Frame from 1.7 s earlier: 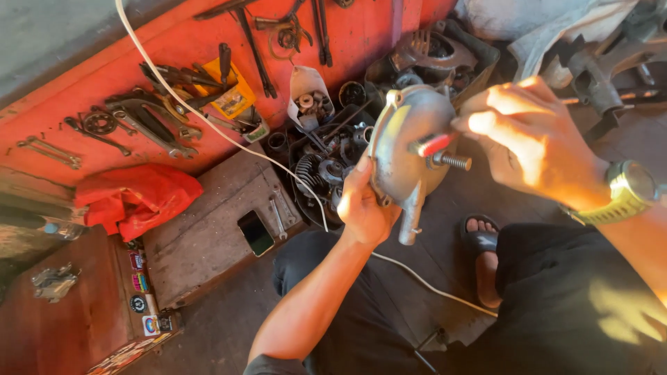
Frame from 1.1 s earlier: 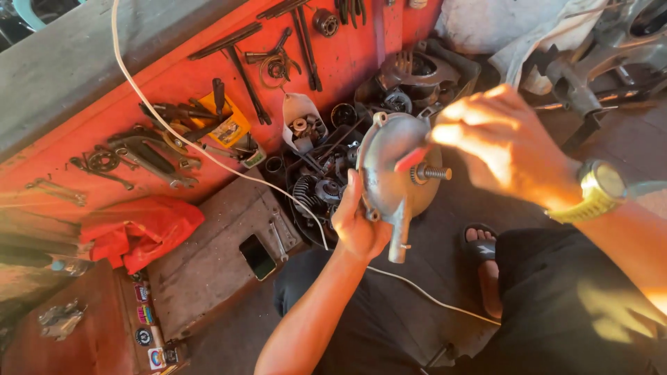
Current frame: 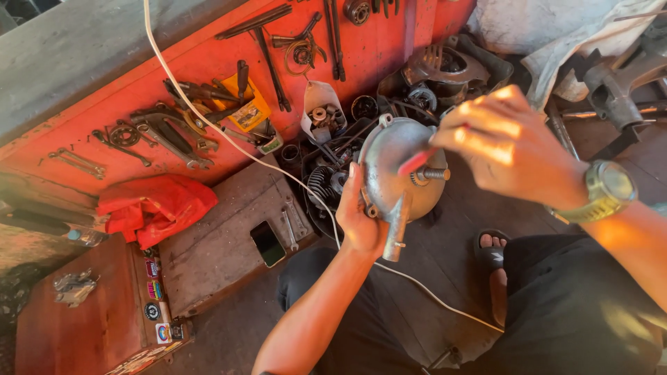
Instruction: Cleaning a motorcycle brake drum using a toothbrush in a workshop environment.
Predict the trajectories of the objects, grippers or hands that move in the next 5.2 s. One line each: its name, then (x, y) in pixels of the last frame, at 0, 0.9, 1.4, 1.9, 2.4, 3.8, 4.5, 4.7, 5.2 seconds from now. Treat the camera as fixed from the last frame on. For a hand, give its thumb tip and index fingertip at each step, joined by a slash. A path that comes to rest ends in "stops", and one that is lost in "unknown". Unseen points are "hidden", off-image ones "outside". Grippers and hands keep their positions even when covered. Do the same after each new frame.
silver metal brake drum housing with threaded shaft: (402, 171) (411, 188) (408, 199) (427, 165) (438, 143) (430, 142) (438, 142) stops
red-pink toothbrush: (446, 142) (460, 146) (451, 165) (475, 152) (506, 139) (498, 148) (518, 131) (505, 139) (511, 139)
left hand: (349, 167)/(389, 152) (355, 176)/(398, 163) (351, 190)/(393, 170) (372, 159)/(408, 147) (388, 144)/(431, 130) (438, 144)/(433, 152) (440, 165)/(439, 135) (439, 166)/(434, 147) (437, 163)/(435, 147)
right hand: (463, 138)/(439, 138) (474, 149)/(447, 142) (464, 167)/(447, 158) (470, 170)/(459, 158) (471, 150)/(479, 130) (468, 144)/(473, 140) (477, 146)/(478, 126) (477, 149)/(478, 122) (476, 144)/(486, 134)

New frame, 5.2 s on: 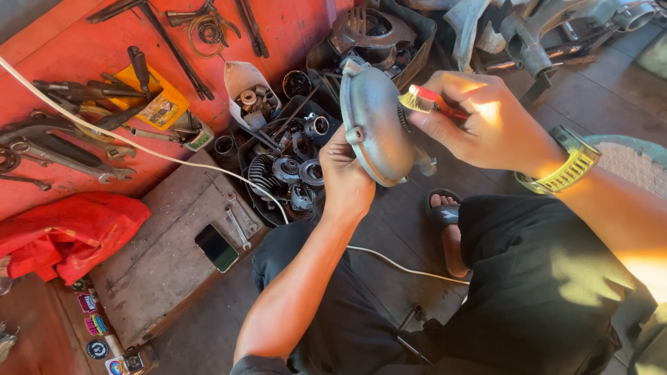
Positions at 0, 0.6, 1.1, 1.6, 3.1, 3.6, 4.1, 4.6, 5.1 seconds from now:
silver metal brake drum housing with threaded shaft: (377, 124) (380, 129) (384, 138) (395, 130) (409, 127) (411, 130) (403, 136) (399, 141) (387, 141)
red-pink toothbrush: (450, 109) (440, 120) (436, 130) (449, 122) (463, 125) (462, 124) (454, 133) (450, 130) (438, 136)
left hand: (383, 144)/(377, 128) (389, 150)/(378, 126) (401, 159)/(389, 131) (407, 152)/(399, 121) (413, 143)/(415, 131) (419, 148)/(424, 127) (427, 157)/(418, 125) (431, 167)/(419, 127) (423, 169)/(416, 119)
right hand: (418, 120)/(426, 108) (426, 132)/(419, 103) (413, 132)/(420, 121) (433, 119)/(431, 110) (442, 110)/(451, 101) (439, 112)/(450, 104) (434, 124)/(439, 117) (423, 126)/(433, 124) (413, 125)/(426, 124)

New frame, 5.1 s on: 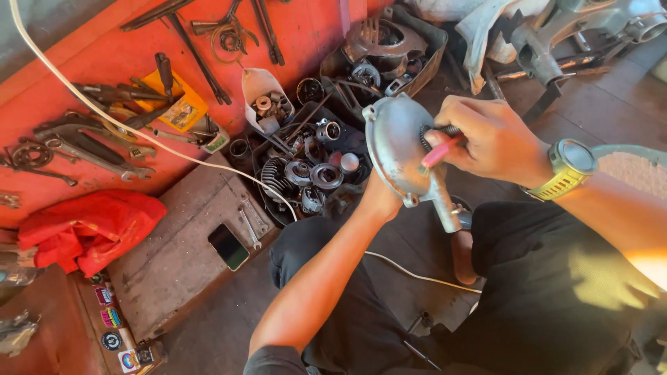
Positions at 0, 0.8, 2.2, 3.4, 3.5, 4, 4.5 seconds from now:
silver metal brake drum housing with threaded shaft: (402, 147) (390, 140) (397, 145) (396, 154) stops
red-pink toothbrush: (453, 143) (455, 98) (464, 104) (461, 105) (465, 103) (457, 106) (452, 124)
left hand: (437, 175)/(430, 126) (400, 173)/(409, 112) (414, 170)/(400, 135) (419, 170)/(407, 109) (423, 173)/(408, 109) (407, 151)/(403, 106) (397, 175)/(392, 105)
right hand: (429, 131)/(442, 131) (460, 102)/(451, 93) (474, 107)/(458, 111) (475, 116)/(453, 114) (477, 112)/(456, 113) (475, 116)/(451, 113) (465, 133)/(443, 135)

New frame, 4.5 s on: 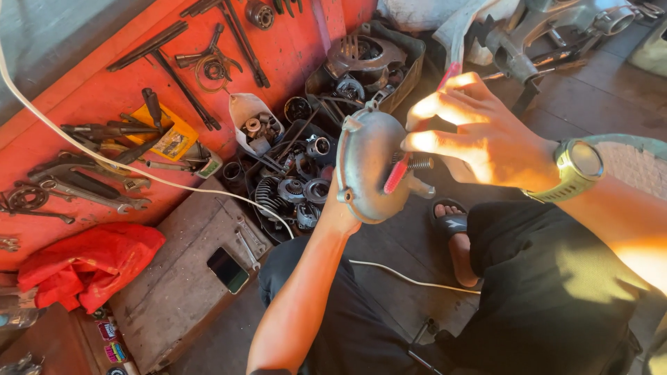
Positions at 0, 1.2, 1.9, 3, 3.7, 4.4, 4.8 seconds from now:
red-pink toothbrush: (419, 133) (415, 133) (420, 126) (436, 131) (438, 104) (429, 125) (433, 121)
left hand: (372, 186)/(365, 119) (388, 177)/(368, 125) (389, 166)/(376, 125) (377, 147)/(385, 118) (389, 152)/(392, 124) (417, 172)/(398, 126) (416, 189)/(392, 126)
right hand: (432, 140)/(410, 144) (431, 150)/(404, 145) (442, 149)/(410, 138) (450, 148)/(428, 136) (440, 108)/(430, 106) (442, 135)/(421, 130) (448, 132)/(430, 127)

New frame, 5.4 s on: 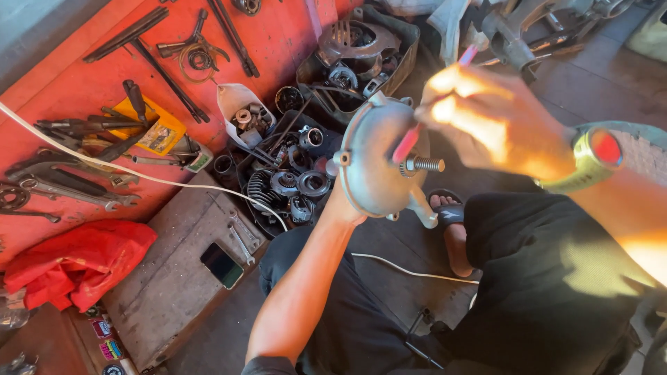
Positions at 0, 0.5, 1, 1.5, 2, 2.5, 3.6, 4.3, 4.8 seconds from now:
silver metal brake drum housing with threaded shaft: (382, 157) (381, 161) (378, 160) (377, 149) (374, 151) (373, 146) (368, 147) (373, 150) (374, 153)
red-pink toothbrush: (430, 108) (430, 109) (436, 94) (431, 90) (424, 112) (415, 120) (419, 118) (438, 86) (424, 114)
left hand: (407, 169)/(385, 107) (389, 149)/(387, 104) (393, 156)/(383, 108) (374, 157)/(382, 143) (384, 154)/(369, 101) (389, 168)/(366, 107) (383, 184)/(353, 107) (373, 174)/(369, 135) (383, 179)/(373, 103)
right hand: (435, 121)/(433, 118) (432, 117)/(428, 117) (432, 97)/(431, 99) (430, 98)/(427, 96) (431, 124)/(422, 117) (428, 138)/(407, 128) (429, 132)/(412, 124) (448, 88)/(428, 93) (435, 121)/(411, 120)

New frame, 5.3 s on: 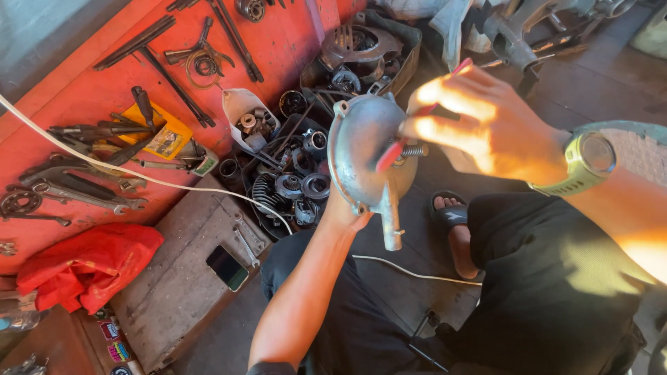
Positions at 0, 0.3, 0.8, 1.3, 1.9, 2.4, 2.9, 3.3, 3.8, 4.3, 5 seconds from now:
silver metal brake drum housing with threaded shaft: (372, 153) (374, 153) (371, 150) (370, 148) (370, 151) (367, 154) (416, 197) (411, 224) (386, 227) (381, 212) (384, 220)
red-pink toothbrush: (420, 119) (420, 123) (431, 93) (419, 113) (425, 106) (436, 89) (437, 117) (427, 166) (400, 176) (410, 164) (412, 160)
left hand: (389, 156)/(374, 104) (390, 166)/(366, 104) (377, 211)/(350, 106) (388, 189)/(353, 104) (385, 204)/(358, 105) (381, 177)/(362, 122) (422, 203)/(434, 194) (407, 228)/(418, 216) (344, 208)/(392, 202) (349, 201)/(390, 192) (351, 207)/(390, 208)
right hand: (429, 132)/(407, 128) (428, 135)/(409, 132) (441, 97)/(421, 98) (445, 102)/(417, 102) (437, 106)/(412, 106) (440, 89)/(426, 90) (457, 120)/(427, 130) (439, 172)/(418, 175) (421, 180)/(392, 188) (429, 163)/(403, 172) (428, 167)/(408, 176)

